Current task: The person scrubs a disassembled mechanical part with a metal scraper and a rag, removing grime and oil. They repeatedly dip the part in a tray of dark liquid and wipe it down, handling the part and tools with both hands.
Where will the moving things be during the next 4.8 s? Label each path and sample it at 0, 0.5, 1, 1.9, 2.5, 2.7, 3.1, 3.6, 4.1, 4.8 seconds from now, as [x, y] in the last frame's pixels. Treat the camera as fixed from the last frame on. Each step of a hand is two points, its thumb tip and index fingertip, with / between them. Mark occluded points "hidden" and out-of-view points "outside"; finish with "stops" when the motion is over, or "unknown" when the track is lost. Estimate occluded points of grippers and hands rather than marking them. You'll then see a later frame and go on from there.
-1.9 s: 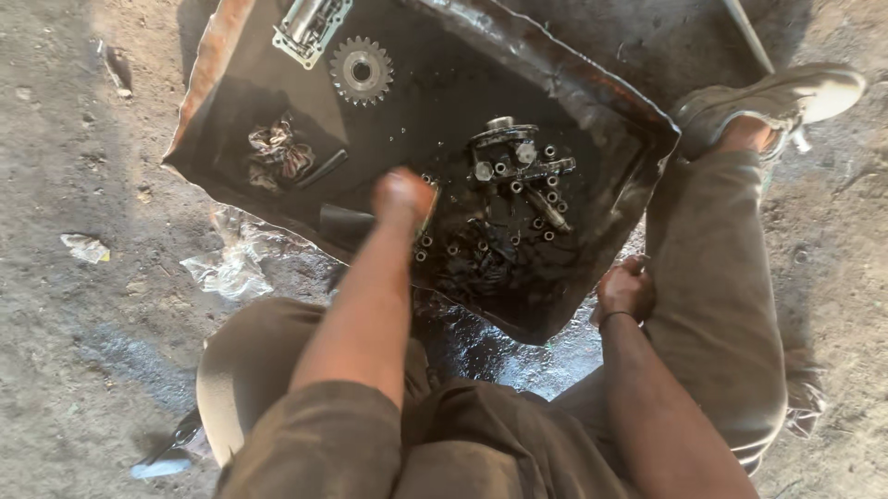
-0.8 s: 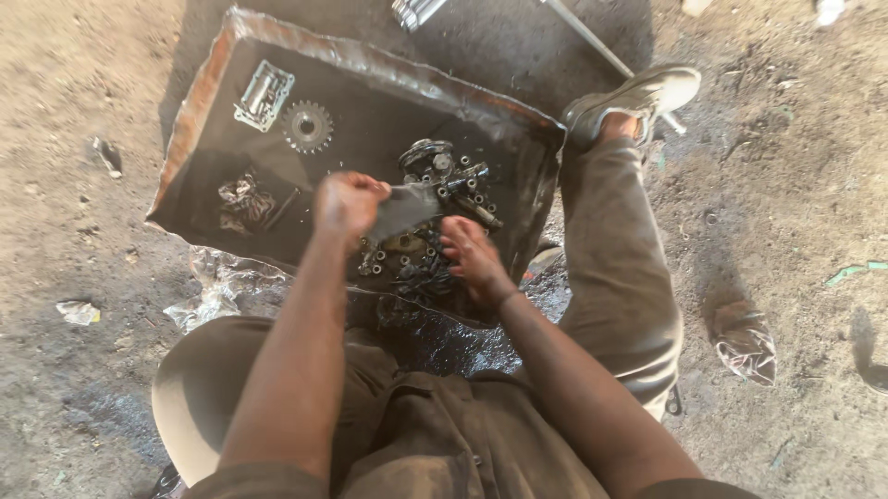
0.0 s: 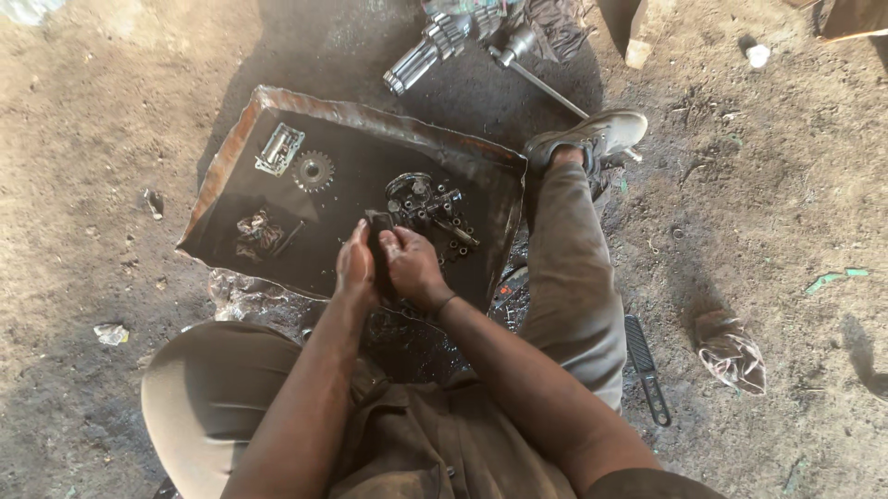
metal gear-shift housing assembly: [420, 215] [420, 215] [422, 250] [416, 256] [413, 249] [411, 251] [415, 255] stops
dark oily scrubbing rag: [379, 238] [421, 248] [486, 209] [478, 270] [440, 247] [440, 243] [441, 234] [443, 223] [425, 219] [470, 270]
left hand: [361, 223]/[384, 229] [408, 238]/[424, 260] [421, 254]/[395, 255] [422, 255]/[398, 233] [418, 258]/[401, 238] [408, 263]/[402, 236] [408, 260]/[403, 237] [416, 262]/[405, 236] [418, 257]/[406, 234] [418, 254]/[398, 231]
right hand: [382, 236]/[376, 240] [416, 252]/[422, 240] [475, 219]/[491, 212] [469, 274]/[477, 263] [431, 252]/[436, 241] [426, 243]/[434, 239] [429, 250]/[424, 240] [442, 228]/[443, 219] [429, 221]/[421, 217] [464, 267]/[470, 256]

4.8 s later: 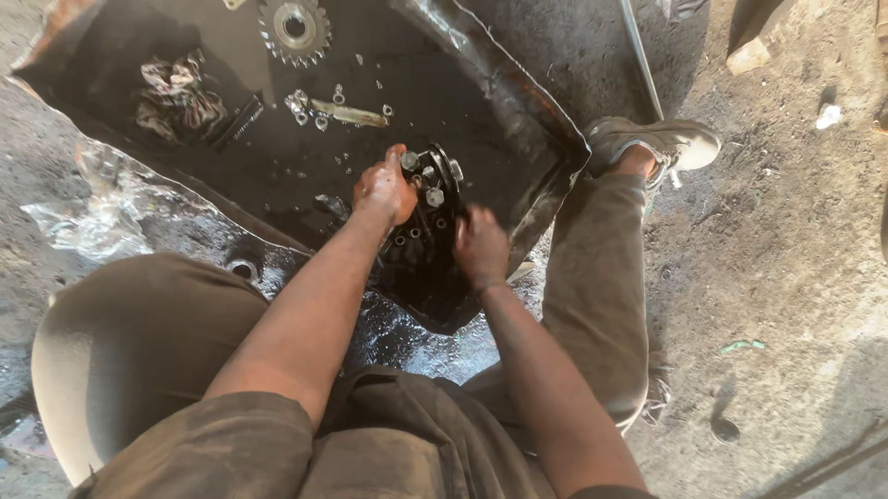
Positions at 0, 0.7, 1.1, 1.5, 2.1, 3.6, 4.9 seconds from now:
metal gear-shift housing assembly: [426, 191] [418, 188] [424, 188] [430, 193] [421, 188] [477, 209] [477, 209]
dark oily scrubbing rag: [462, 219] hidden hidden hidden hidden [427, 181] [630, 88]
left hand: [414, 182]/[398, 143] [386, 192]/[386, 170] [401, 182]/[393, 173] [400, 198]/[394, 196] [398, 189]/[393, 190] [414, 188]/[416, 196] [624, 15]/[595, 36]
right hand: [461, 217]/[470, 206] [431, 248]/[425, 217] [431, 246]/[432, 212] [433, 244]/[435, 211] [430, 242]/[430, 208] [434, 187]/[440, 161] [695, 78]/outside

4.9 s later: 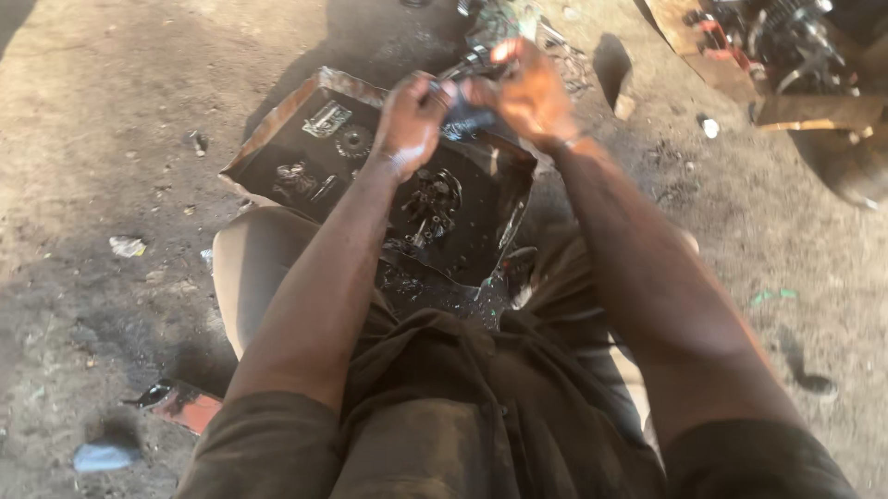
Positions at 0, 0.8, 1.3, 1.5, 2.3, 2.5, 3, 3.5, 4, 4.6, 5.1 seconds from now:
metal gear-shift housing assembly: [431, 202] [431, 202] [431, 202] [431, 202] [431, 202] [404, 128] [370, 99] [331, 112] [292, 120] [296, 167] [293, 143]
dark oily scrubbing rag: [465, 114] [412, 119] [412, 173] [410, 185] [484, 274] [498, 261] [482, 269] [466, 235] [443, 244] [447, 244] hidden
left hand: [452, 86]/[449, 100] [410, 136]/[401, 114] [415, 188]/[418, 176] [409, 199]/[417, 188] [418, 294]/[404, 272] [416, 281]/[408, 267] [408, 265]/[411, 258] [379, 279]/[379, 270] [378, 260]/[363, 259] [387, 263]/[373, 258] [383, 259]/[374, 258]
right hand: [466, 91]/[473, 63] [423, 122]/[425, 120] [415, 182]/[412, 181] [418, 191]/[410, 186] [484, 282]/[488, 278] [491, 264]/[495, 266] [484, 261]/[483, 264] [462, 242]/[468, 234] [446, 267]/[444, 253] [450, 268]/[452, 257] [458, 244]/[464, 243]

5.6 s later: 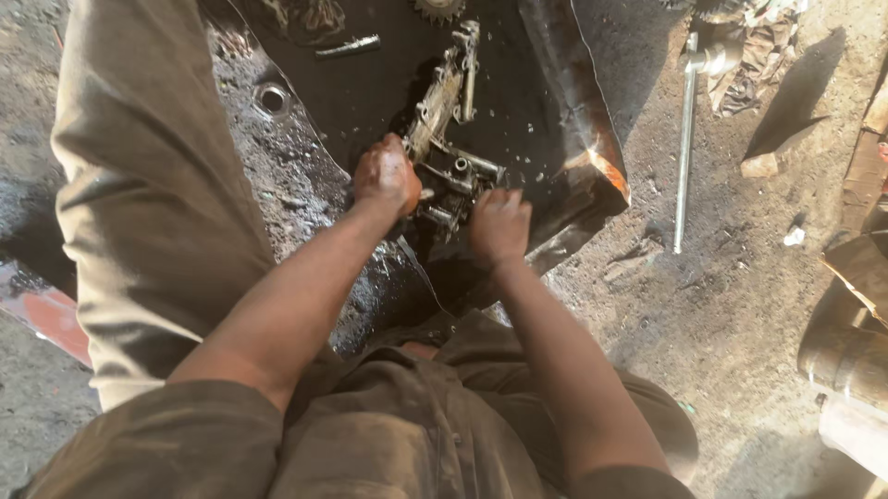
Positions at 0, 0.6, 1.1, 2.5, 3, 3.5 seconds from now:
left hand: [402, 169]/[392, 158] [406, 170]/[397, 152] [414, 153]/[405, 131] stops
right hand: [483, 220]/[492, 208] [503, 217]/[485, 208] [487, 237]/[471, 211] [482, 230]/[480, 218] [491, 223]/[476, 206] [483, 222]/[472, 208]

